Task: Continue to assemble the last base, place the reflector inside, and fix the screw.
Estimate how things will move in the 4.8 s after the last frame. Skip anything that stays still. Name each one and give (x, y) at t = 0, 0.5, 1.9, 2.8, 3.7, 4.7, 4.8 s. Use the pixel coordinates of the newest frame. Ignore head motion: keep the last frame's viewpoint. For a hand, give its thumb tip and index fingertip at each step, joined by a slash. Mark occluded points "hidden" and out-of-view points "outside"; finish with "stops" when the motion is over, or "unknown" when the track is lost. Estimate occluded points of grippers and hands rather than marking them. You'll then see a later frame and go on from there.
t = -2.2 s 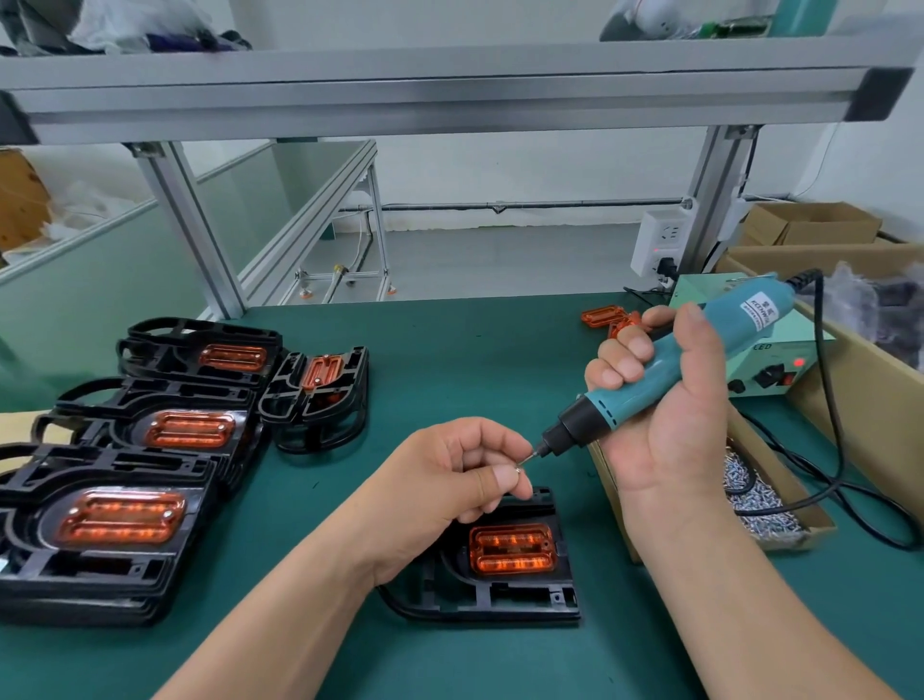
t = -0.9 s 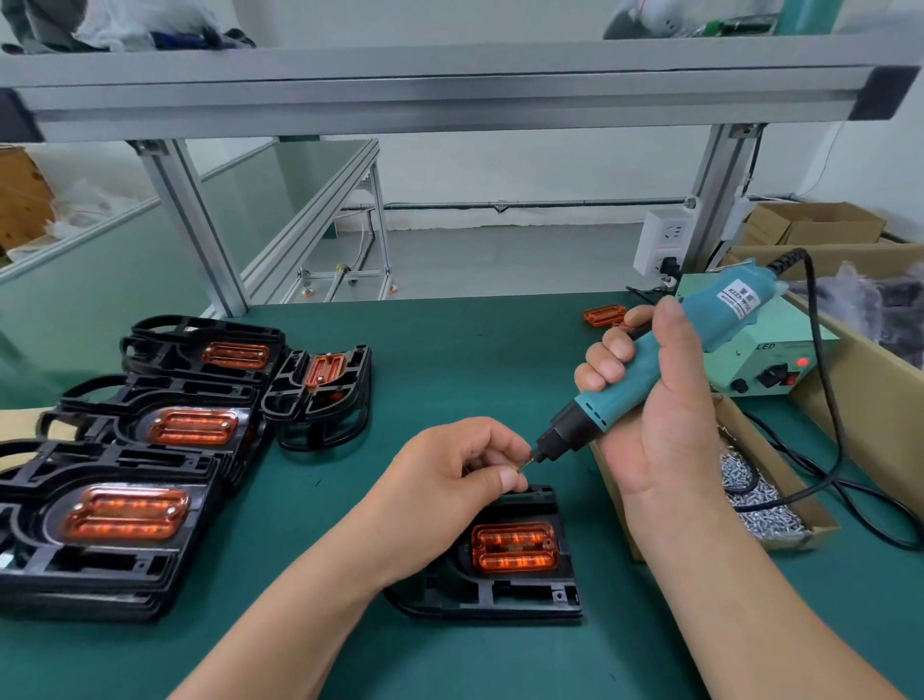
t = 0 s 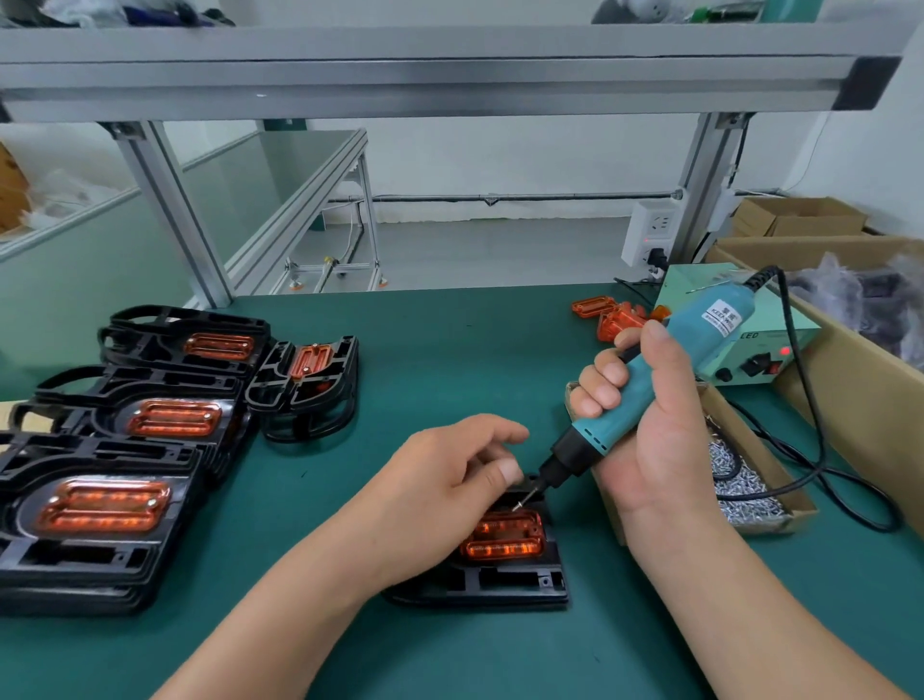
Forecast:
teal electric screwdriver: (653, 381) (660, 370) (581, 362) (608, 344) (660, 366) (674, 363) (678, 363)
small silver screw: (517, 507) (539, 517) hidden hidden (536, 532) stops
left hand: (510, 467)/(527, 438) (516, 517)/(512, 458) (512, 512)/(504, 464) (511, 513)/(495, 482) (438, 389)/(452, 393) (484, 435)/(498, 436) (492, 433)/(496, 446)
right hand: (637, 327)/(620, 346) (628, 326)/(615, 345) (505, 380)/(529, 406) (534, 345)/(545, 359) (646, 323)/(632, 338) (669, 313)/(656, 327) (678, 311)/(660, 326)

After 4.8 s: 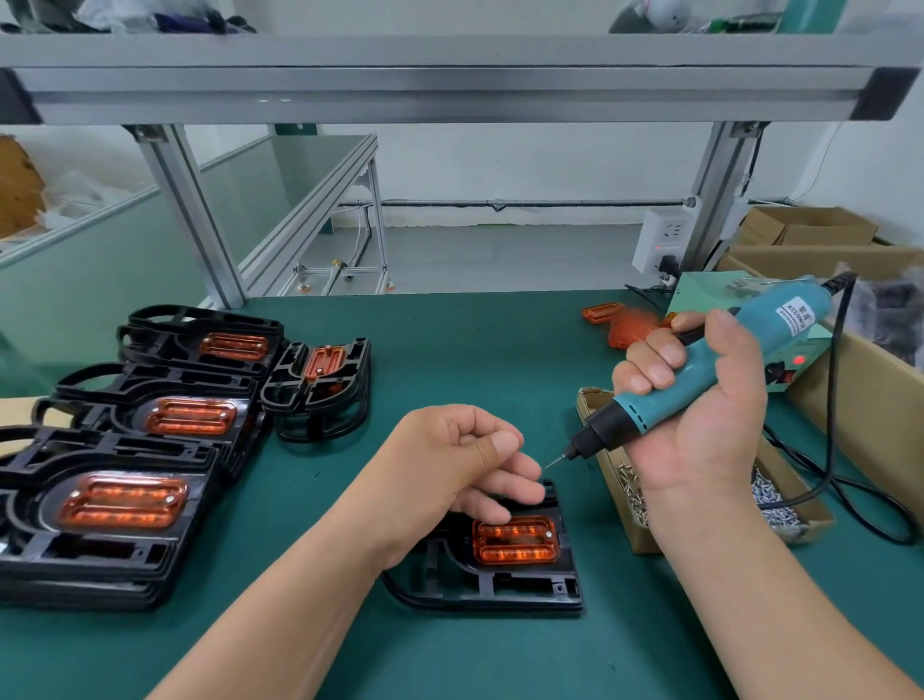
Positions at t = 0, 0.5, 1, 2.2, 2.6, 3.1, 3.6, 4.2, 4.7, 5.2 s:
teal electric screwdriver: (696, 369) (701, 364) (696, 363) (693, 367) (690, 365) (684, 368) (681, 368) (671, 375) (619, 380) (581, 383)
small silver screw: hidden (524, 458) (528, 463) (526, 449) (524, 451) (526, 449) (527, 457) (529, 464) (494, 513) (488, 524)
left hand: (507, 437)/(511, 449) (517, 462)/(525, 455) (523, 468)/(528, 456) (519, 456)/(520, 442) (519, 457)/(519, 445) (512, 457)/(522, 447) (514, 463)/(525, 452) (502, 457)/(533, 429) (464, 480)/(481, 469) (470, 483)/(483, 484)
right hand: (696, 317)/(678, 332) (725, 301)/(684, 321) (712, 303)/(677, 326) (727, 302)/(680, 328) (724, 303)/(675, 328) (727, 308)/(668, 329) (709, 309)/(663, 333) (702, 315)/(658, 339) (611, 321)/(580, 349) (554, 350)/(532, 366)

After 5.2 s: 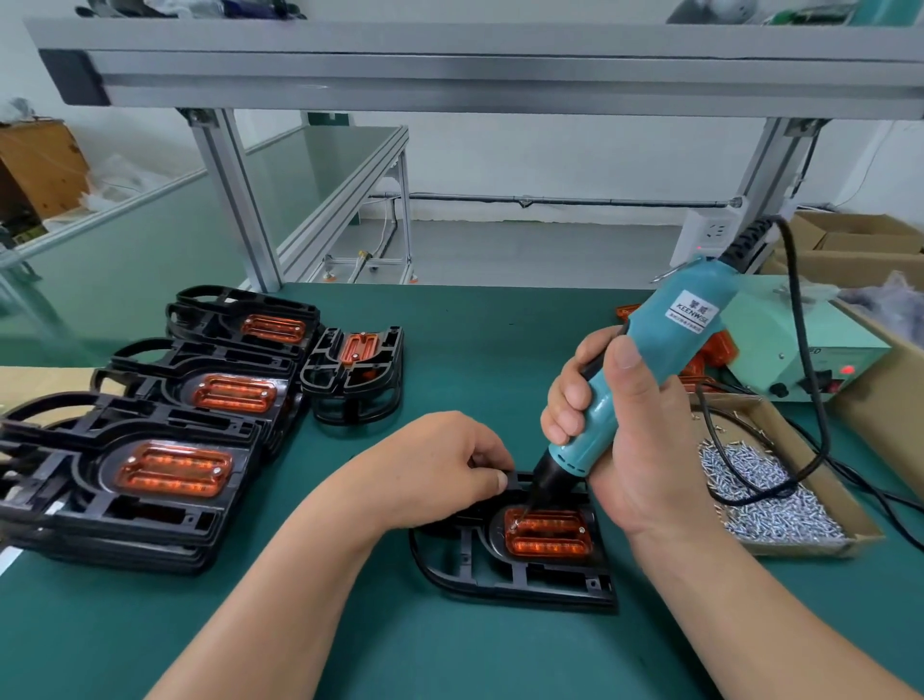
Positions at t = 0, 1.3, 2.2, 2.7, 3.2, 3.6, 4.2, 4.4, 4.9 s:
teal electric screwdriver: (632, 378) (531, 377) (620, 322) (697, 386) (694, 423) (682, 435) (680, 426) (684, 428) (688, 437)
left hand: (504, 474)/(516, 476) (491, 471)/(481, 476) (503, 481)/(506, 489) (506, 477)/(514, 482) (511, 494)/(512, 481) (511, 487)/(514, 468) (513, 487)/(512, 461) (493, 473)/(499, 458) (486, 469)/(491, 458)
right hand: (609, 343)/(579, 360) (475, 382)/(474, 397) (590, 296)/(542, 309) (673, 322)/(660, 334) (652, 371)/(658, 372) (647, 392)/(664, 373) (667, 419)/(681, 360) (672, 425)/(684, 371) (660, 418)/(660, 386)

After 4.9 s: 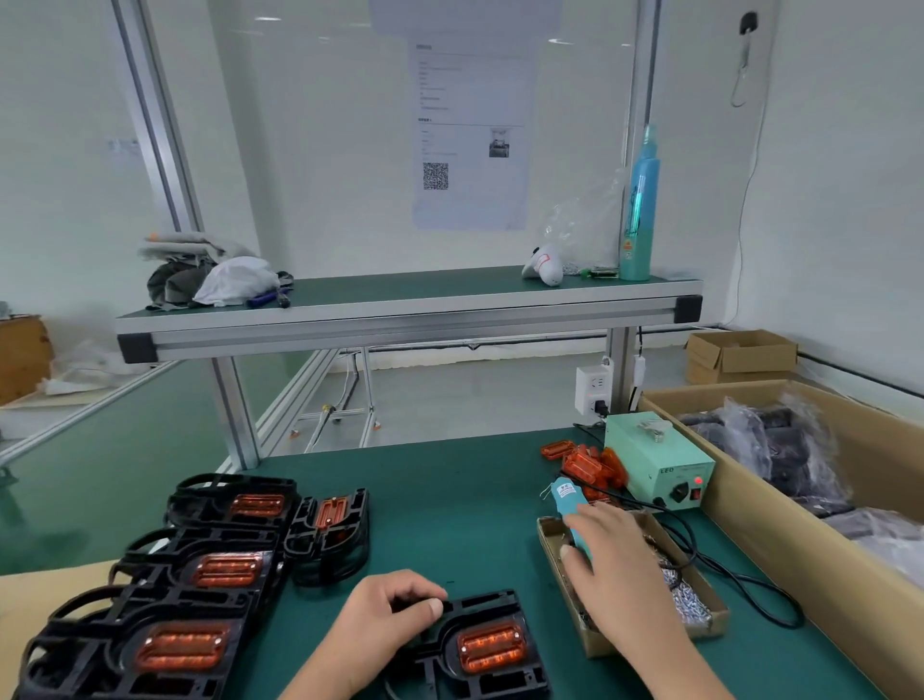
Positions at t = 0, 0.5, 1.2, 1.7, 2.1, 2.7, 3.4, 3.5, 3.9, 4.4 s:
black plastic base with orange reflector: (469, 655) (469, 655) (469, 655) (455, 648) (455, 588) (400, 527) (365, 486) (356, 488) (339, 508) (330, 517)
left hand: (438, 605)/(444, 596) (434, 601)/(439, 598) (432, 598)/(435, 601) (424, 586)/(430, 590) (385, 534)/(416, 543) (336, 533)/(398, 550) (366, 531)/(391, 549) (364, 531)/(394, 556) (354, 527)/(395, 534) (345, 523)/(393, 537)
right hand: (565, 540)/(564, 514) (493, 589)/(490, 559) (491, 640)/(472, 572) (497, 648)/(473, 572) (451, 637)/(492, 537) (402, 570)/(441, 484) (405, 456)/(408, 442) (394, 451)/(393, 444) (353, 457)/(351, 451) (345, 482)/(349, 469)

